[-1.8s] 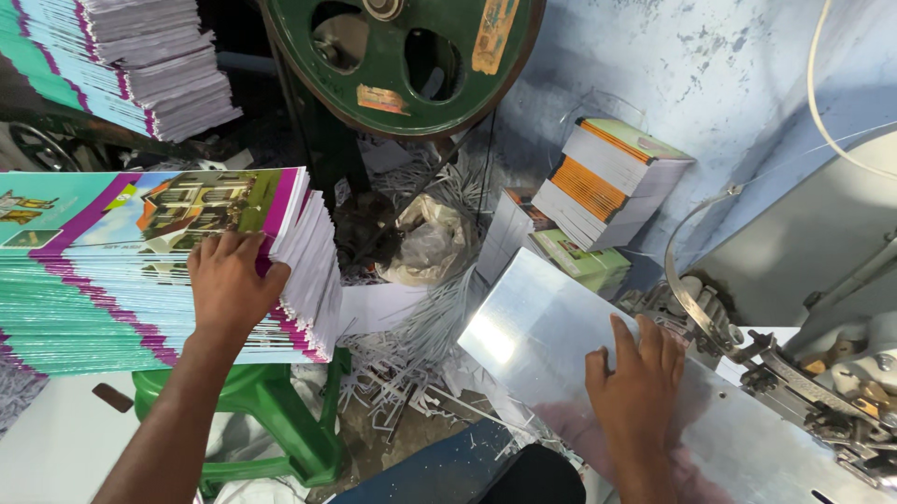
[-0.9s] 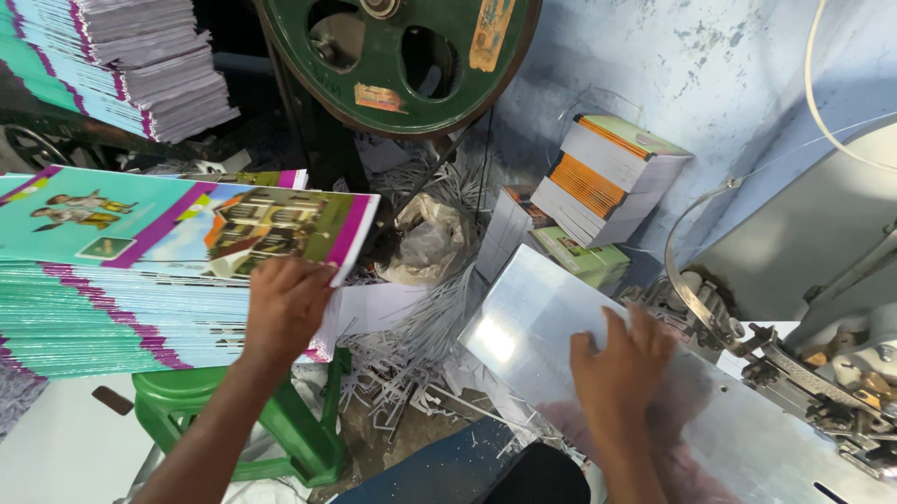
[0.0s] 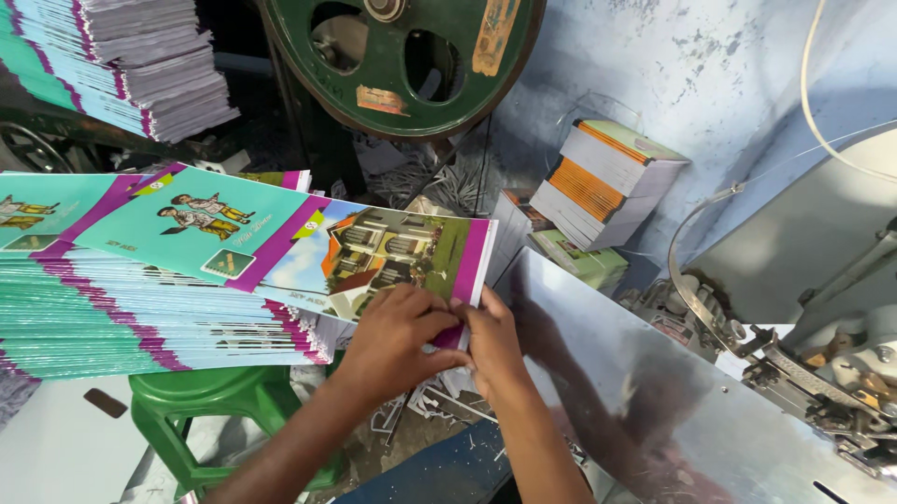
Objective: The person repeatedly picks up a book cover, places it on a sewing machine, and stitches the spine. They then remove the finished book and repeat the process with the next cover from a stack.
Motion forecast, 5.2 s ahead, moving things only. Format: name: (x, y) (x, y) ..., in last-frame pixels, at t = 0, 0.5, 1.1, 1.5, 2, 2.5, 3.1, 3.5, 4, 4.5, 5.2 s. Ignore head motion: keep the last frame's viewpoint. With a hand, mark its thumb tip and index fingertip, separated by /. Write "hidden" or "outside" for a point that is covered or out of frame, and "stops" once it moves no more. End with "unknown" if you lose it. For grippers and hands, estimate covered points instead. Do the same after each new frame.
teal and blue book cover with pages: (278, 244) (304, 253) (311, 260) (338, 276) (406, 296) (414, 312) (422, 313) (436, 310) (451, 295) (467, 273) (451, 290)
left hand: (463, 361)/(453, 325) (447, 244)/(433, 204) (447, 244)/(432, 219) (480, 274)/(467, 251) (438, 222)/(420, 219) (377, 235)/(364, 208) (331, 193)/(305, 171) (292, 209)/(284, 216) (271, 203)/(280, 193) (301, 189)/(301, 178) (318, 176)/(320, 164)
right hand: (459, 306)/(453, 288) (479, 324)/(480, 297) (480, 333)/(499, 296) (506, 359)/(498, 355) (591, 402)/(584, 388) (599, 416)/(592, 401) (608, 425)/(600, 408) (604, 442)/(597, 422) (633, 435)/(631, 412) (684, 439)/(661, 419) (635, 456)/(624, 432)

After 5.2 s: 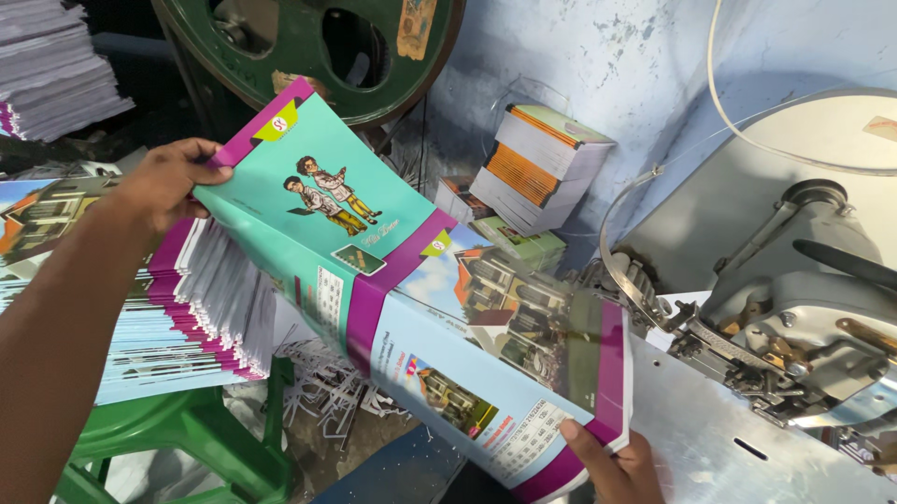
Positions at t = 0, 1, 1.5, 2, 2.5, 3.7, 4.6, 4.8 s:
teal and blue book cover with pages: (385, 283) (433, 275) (435, 287) (448, 308) (486, 332) (542, 367) (553, 375) (558, 375)
left hand: (229, 170)/(231, 157) (301, 154)/(308, 148) (321, 177)/(327, 167) (348, 187)/(355, 179) (386, 206)/(394, 199) (433, 230)/(440, 222) (440, 235)/(445, 224) (442, 237)/(442, 223)
right hand: (573, 429)/(563, 406) (611, 363)/(599, 357) (599, 366)/(615, 381) (626, 387)/(652, 426) (681, 418)/(697, 462) (752, 464)/(806, 430) (765, 465)/(829, 436) (758, 464)/(790, 423)

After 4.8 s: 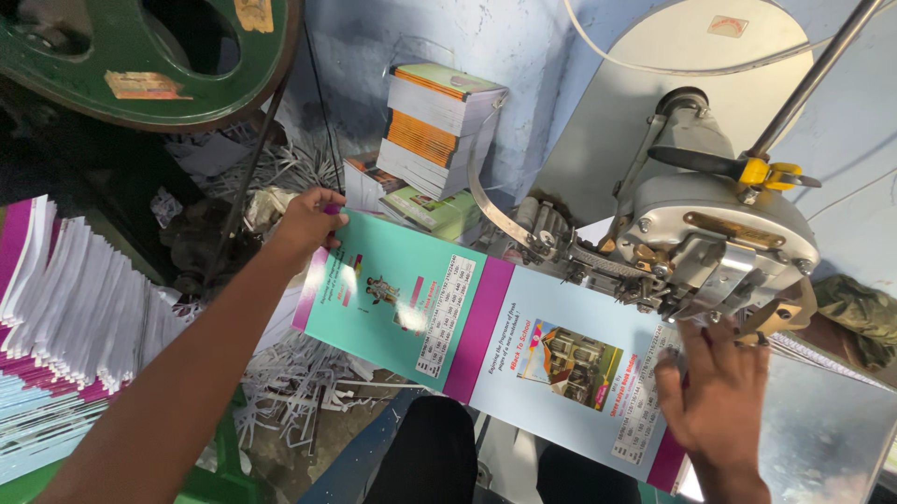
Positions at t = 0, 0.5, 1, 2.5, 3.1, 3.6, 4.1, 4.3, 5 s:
teal and blue book cover with pages: (479, 329) (505, 341) (532, 352) (579, 370) (591, 373) (610, 380) (647, 397) (660, 402) (671, 404)
left hand: (345, 219)/(343, 204) (368, 228)/(367, 214) (388, 238)/(385, 221) (427, 250)/(426, 234) (437, 254)/(435, 235) (439, 268)/(438, 245) (467, 277)/(471, 258) (476, 284)/(482, 264) (487, 286)/(492, 267)
right hand: (662, 364)/(684, 319) (690, 370)/(716, 329) (725, 380)/(755, 353) (689, 366)/(712, 326) (701, 370)/(723, 330) (707, 355)/(752, 348) (658, 359)/(694, 319) (671, 364)/(703, 321) (681, 366)/(716, 329)

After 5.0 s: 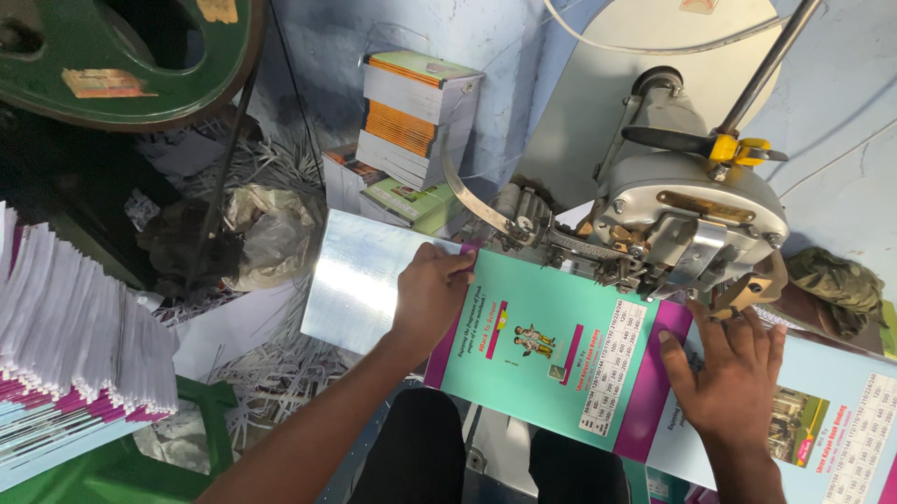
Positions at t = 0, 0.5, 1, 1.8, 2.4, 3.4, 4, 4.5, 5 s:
teal and blue book cover with pages: (653, 381) (678, 393) (707, 403) (736, 416) (768, 412) (825, 426) (841, 428) (838, 456) (894, 471)
left hand: (468, 274)/(472, 255) (488, 281)/(495, 264) (512, 292)/(520, 278) (533, 307)/(542, 288) (547, 318)/(566, 299) (582, 347)/(597, 320) (588, 344)/(607, 318) (601, 350)/(616, 329) (640, 356)/(663, 329)
right hand: (661, 343)/(695, 305) (658, 349)/(675, 305) (679, 356)/(698, 310) (707, 364)/(732, 325) (663, 353)/(671, 305) (707, 363)/(719, 327) (716, 360)/(725, 324) (738, 385)/(750, 322) (844, 432)/(828, 346)

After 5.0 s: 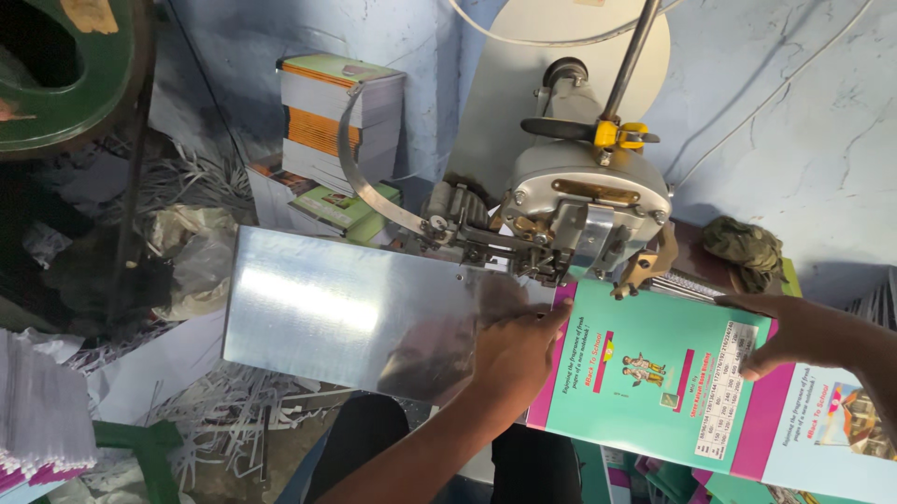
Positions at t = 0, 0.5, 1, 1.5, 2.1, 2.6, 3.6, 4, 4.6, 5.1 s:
teal and blue book cover with pages: (764, 406) (771, 409) (819, 434) outside outside outside outside stops
left hand: (554, 333)/(571, 305) (569, 324)/(597, 287) (622, 379)/(625, 312) (664, 436)/(687, 385) (666, 436)/(698, 399) (663, 436)/(704, 399) (597, 389)/(600, 385) (522, 360)/(519, 356) (430, 329)/(413, 289) (363, 322)/(363, 277)
right hand: (743, 378)/(728, 302) (769, 376)/(760, 330) (866, 420)/(875, 415) outside outside outside (729, 392)/(747, 359) (622, 363)/(644, 322) (518, 342)/(522, 312) (415, 316)/(399, 283)

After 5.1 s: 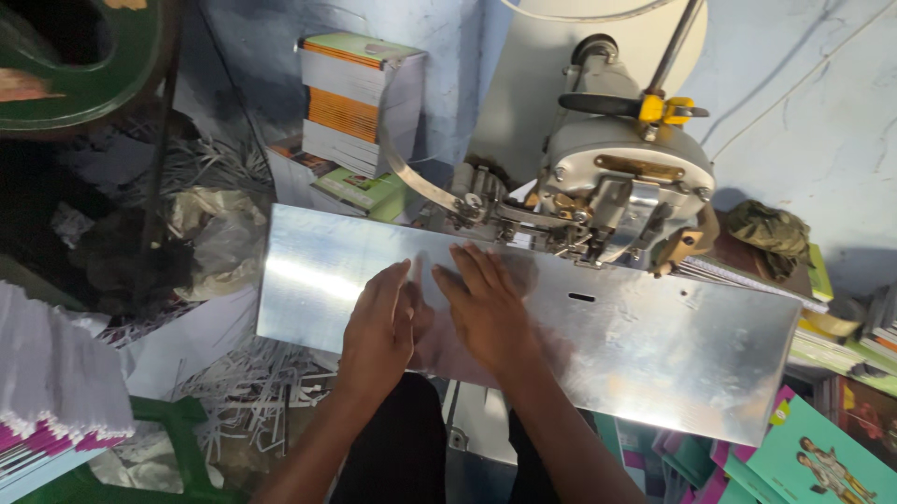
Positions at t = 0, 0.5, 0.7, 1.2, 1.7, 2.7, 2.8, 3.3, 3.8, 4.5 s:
left hand: (404, 307)/(405, 261) (355, 314)/(334, 262) (307, 330)/(282, 275) (150, 353)/(106, 302) outside outside outside (3, 390)/outside (125, 363)/(101, 343) (188, 346)/(170, 328)
right hand: (454, 301)/(439, 269) (410, 272)/(395, 239) (409, 271)/(395, 238) (403, 270)/(389, 237) (404, 275)/(390, 242) (405, 276)/(394, 243) (406, 276)/(394, 243) (403, 270)/(398, 237) (262, 285)/(270, 260) (237, 308)/(230, 301)

